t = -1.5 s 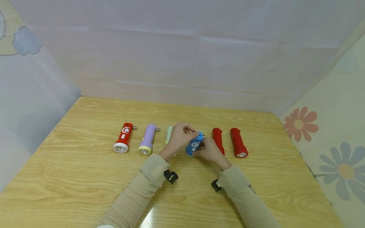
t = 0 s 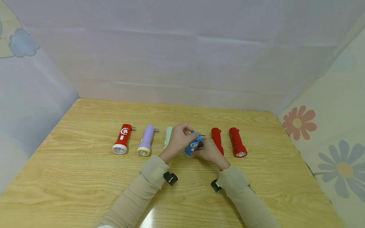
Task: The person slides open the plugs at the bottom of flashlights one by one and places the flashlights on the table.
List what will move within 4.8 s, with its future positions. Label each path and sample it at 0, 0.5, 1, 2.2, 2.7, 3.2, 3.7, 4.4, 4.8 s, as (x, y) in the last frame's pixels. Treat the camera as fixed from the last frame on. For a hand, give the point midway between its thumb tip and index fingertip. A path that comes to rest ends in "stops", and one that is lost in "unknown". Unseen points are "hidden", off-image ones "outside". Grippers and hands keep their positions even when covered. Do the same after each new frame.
left hand: (200, 134) (199, 133) (198, 135) (198, 135) (197, 134) (197, 134) (196, 132) (193, 130) (192, 130)

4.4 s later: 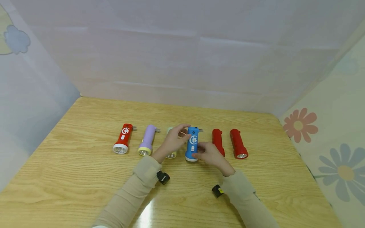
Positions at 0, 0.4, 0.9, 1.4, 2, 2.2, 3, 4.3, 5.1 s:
left hand: (195, 131) (193, 131) (193, 132) (193, 134) (193, 136) (194, 136) (195, 139) (195, 140) (205, 136)
right hand: (195, 151) (196, 150) (197, 145) (198, 144) (198, 144) (198, 144) (198, 144) (199, 144) (213, 144)

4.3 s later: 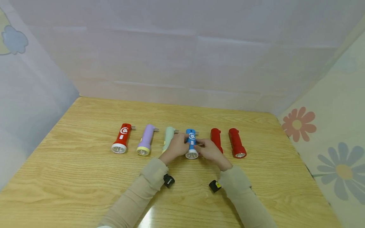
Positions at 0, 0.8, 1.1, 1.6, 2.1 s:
left hand: (193, 139) (203, 135) (211, 133) (216, 127) (219, 127)
right hand: (197, 144) (211, 143) (219, 143) (224, 142) (224, 144)

